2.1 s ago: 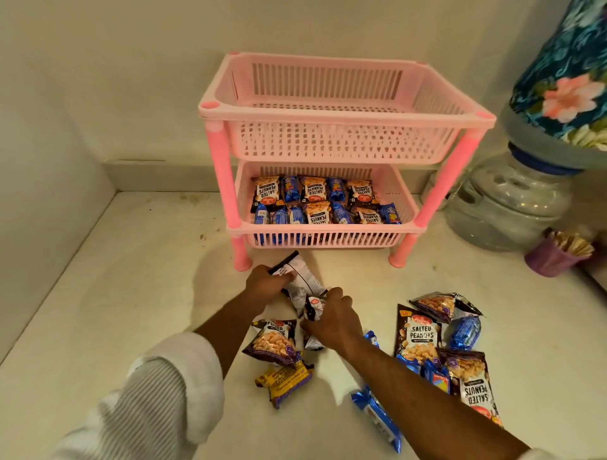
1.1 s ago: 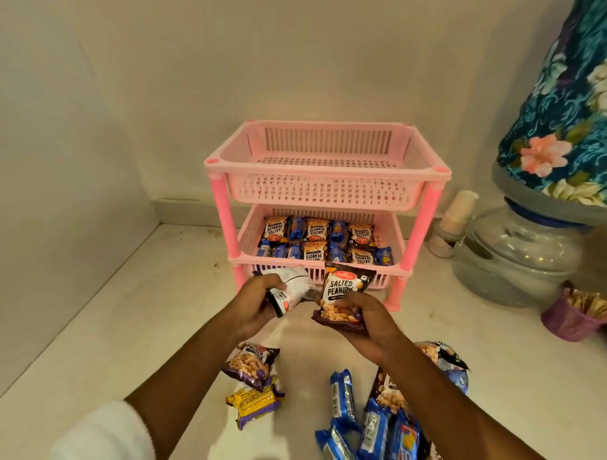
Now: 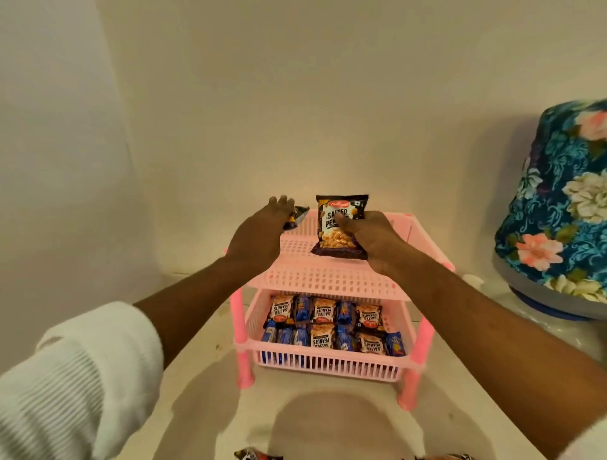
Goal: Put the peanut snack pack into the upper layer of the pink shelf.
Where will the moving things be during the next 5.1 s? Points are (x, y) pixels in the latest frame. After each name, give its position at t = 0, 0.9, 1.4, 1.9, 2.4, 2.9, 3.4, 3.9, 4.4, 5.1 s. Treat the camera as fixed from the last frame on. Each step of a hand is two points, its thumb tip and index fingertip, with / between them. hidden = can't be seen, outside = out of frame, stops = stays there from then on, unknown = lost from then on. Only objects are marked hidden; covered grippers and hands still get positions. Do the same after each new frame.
salted peanut pack: (296, 216) (286, 249) (286, 250) (286, 245) (284, 240) stops
salted peanut pack: (340, 226) (323, 247) (315, 247) (316, 245) (322, 245) stops
salted peanut pack: outside outside outside outside outside outside outside outside (405, 446) (360, 438)
salted peanut pack: hidden hidden hidden hidden hidden hidden outside outside (447, 431) (356, 389)
left hand: (273, 232)/(288, 198) (298, 248)/(295, 240) (283, 248)/(293, 229) (279, 239)/(291, 220) (283, 215)/(306, 213) (349, 444)/(359, 439) outside outside (407, 447)/(388, 413) (356, 375)/(363, 385)
right hand: (333, 216)/(333, 221) (319, 239)/(340, 224) (314, 251)/(320, 249) (309, 245)/(319, 240) (335, 215)/(334, 209) (392, 424)/(389, 416) outside/(458, 451) outside/(443, 455) (450, 454)/(447, 415) (373, 395)/(359, 394)

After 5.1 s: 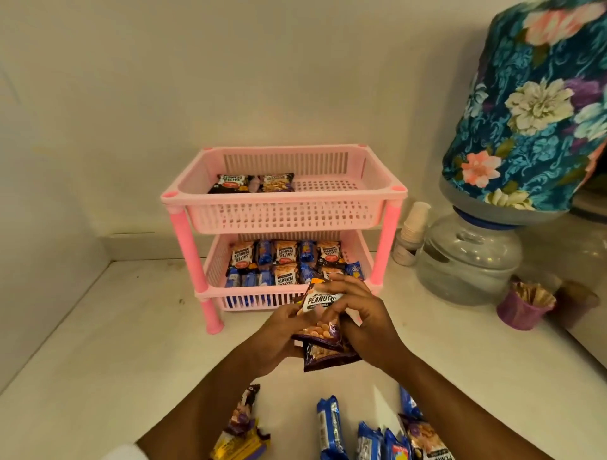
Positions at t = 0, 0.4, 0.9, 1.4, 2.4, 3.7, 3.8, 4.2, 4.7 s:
salted peanut pack: (327, 353) (313, 288) (299, 202) (313, 134) (337, 181) (338, 183) (340, 183) (348, 181) (348, 181)
salted peanut pack: (321, 313) (303, 239) (310, 156) (285, 99) (311, 178) stops
left hand: (320, 300)/(327, 309) (309, 252)/(304, 233) (315, 155)/(317, 140) (288, 97)/(290, 97) (309, 173)/(310, 158) (314, 181)/(316, 168) (313, 171)/(313, 160) (299, 145)/(309, 138) (327, 332)/(336, 331)
right hand: (337, 316)/(324, 316) (326, 231)/(313, 230) (314, 131)/(307, 141) (313, 139)/(314, 118) (343, 167)/(334, 174) (345, 191)/(340, 191) (347, 181)/(343, 181) (361, 158)/(359, 131) (382, 300)/(381, 279)

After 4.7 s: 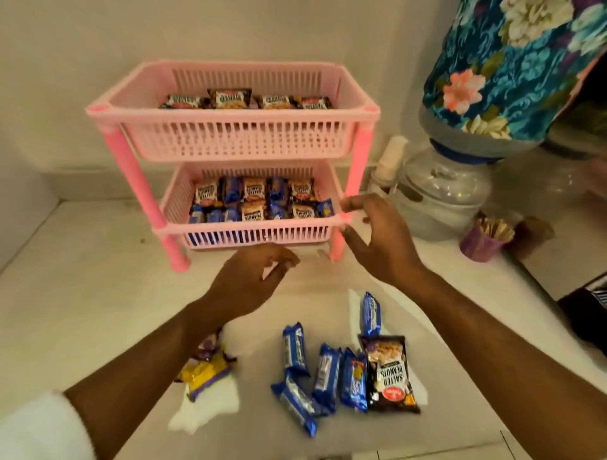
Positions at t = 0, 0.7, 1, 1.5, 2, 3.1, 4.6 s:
salted peanut pack: (389, 373) (395, 372) (396, 372) (403, 348) (412, 237) (312, 83) (311, 121)
blue snack pack: (371, 315) (368, 313) (364, 308) (352, 308) (348, 230) (276, 94) (277, 130)
left hand: (286, 261)/(297, 260) (381, 317)/(364, 302) (384, 318)/(360, 303) (356, 298)/(349, 287) (358, 216)/(356, 205) (269, 80)/(283, 66) (269, 109)/(272, 101)
right hand: (344, 228)/(345, 207) (383, 352)/(408, 327) (376, 361)/(393, 340) (388, 342)/(395, 341) (401, 217)/(399, 212) (313, 95)/(328, 66) (329, 108)/(312, 100)

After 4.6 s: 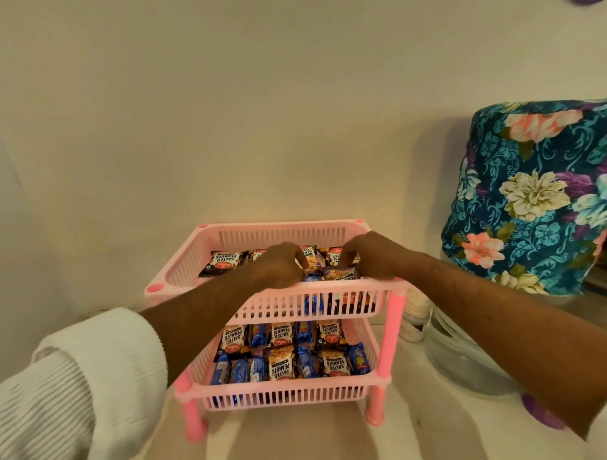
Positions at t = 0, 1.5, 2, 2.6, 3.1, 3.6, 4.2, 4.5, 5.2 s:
salted peanut pack: hidden outside outside (207, 373) (224, 250) (236, 267) (241, 292) (242, 293) (243, 302)
blue snack pack: hidden outside outside (280, 379) (289, 252) (282, 298) stops
left hand: (305, 275)/(307, 267) outside outside/(207, 455) (212, 381)/(235, 326) (233, 249)/(235, 221) (233, 273)/(242, 253) (227, 285)/(246, 274) (230, 283)/(249, 276) (188, 282)/(215, 279)
right hand: (359, 270)/(343, 262) outside outside (277, 354)/(296, 325) (283, 234)/(282, 238) (265, 278)/(271, 273) (267, 280)/(281, 273) (258, 282)/(280, 275) (271, 279)/(278, 280)

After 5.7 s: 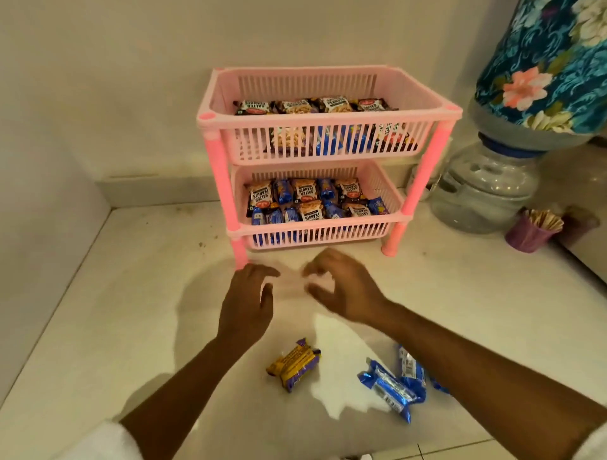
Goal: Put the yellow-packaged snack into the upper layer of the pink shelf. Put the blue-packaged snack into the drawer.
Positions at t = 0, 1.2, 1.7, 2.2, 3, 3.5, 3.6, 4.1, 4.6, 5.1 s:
yellow snack pack: (294, 364) (264, 43) (256, 103) (251, 137) stops
white drawer: hidden hidden hidden hidden (567, 450) (567, 450) (567, 450) (572, 449) outside outside
left hand: (267, 287)/(276, 274) (242, 324)/(226, 293) (242, 327)/(228, 293) (241, 327)/(226, 294) (356, 351)/(342, 326) (366, 376)/(351, 351) (371, 381)/(352, 354) (360, 385)/(352, 357) (355, 396)/(351, 362) (354, 399)/(352, 367)
right hand: (308, 285)/(307, 274) (251, 49)/(280, 61) unknown

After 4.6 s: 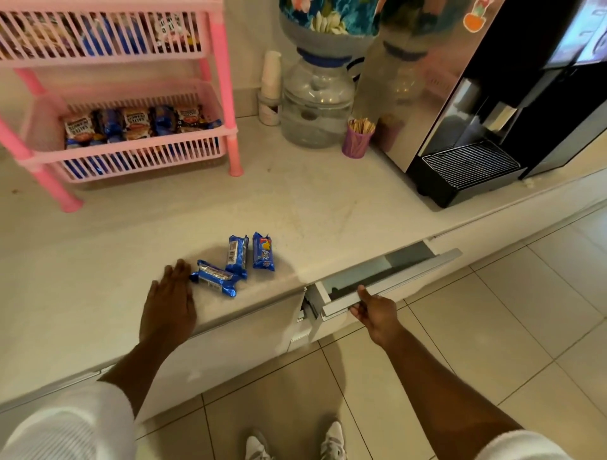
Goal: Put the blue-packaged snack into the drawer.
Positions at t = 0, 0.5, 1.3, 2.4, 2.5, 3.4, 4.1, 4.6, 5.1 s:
blue snack pack: (215, 278) (215, 278) (215, 278) (220, 279) (221, 279) (325, 276) (349, 308) (343, 321) (344, 317)
blue snack pack: (264, 252) (264, 252) (264, 252) (260, 244) (260, 246) (357, 257) (371, 300) (363, 318) (359, 320)
white drawer: (379, 283) (390, 299) (394, 309) (400, 301) stops
left hand: (186, 291)/(182, 266) (184, 294)/(183, 270) (187, 292)/(185, 274) (224, 273)/(194, 264) (224, 274)/(195, 264) (323, 269)/(329, 260) (353, 304)/(354, 299) (340, 305)/(345, 309) (347, 314)/(333, 312)
right hand: (358, 290)/(357, 301) (371, 316)/(382, 301) (379, 331)/(390, 345) (248, 255)/(269, 239) (251, 258)/(272, 242) (356, 262)/(355, 260) (365, 302)/(375, 295) (358, 320)/(368, 313) (357, 319)/(364, 307)

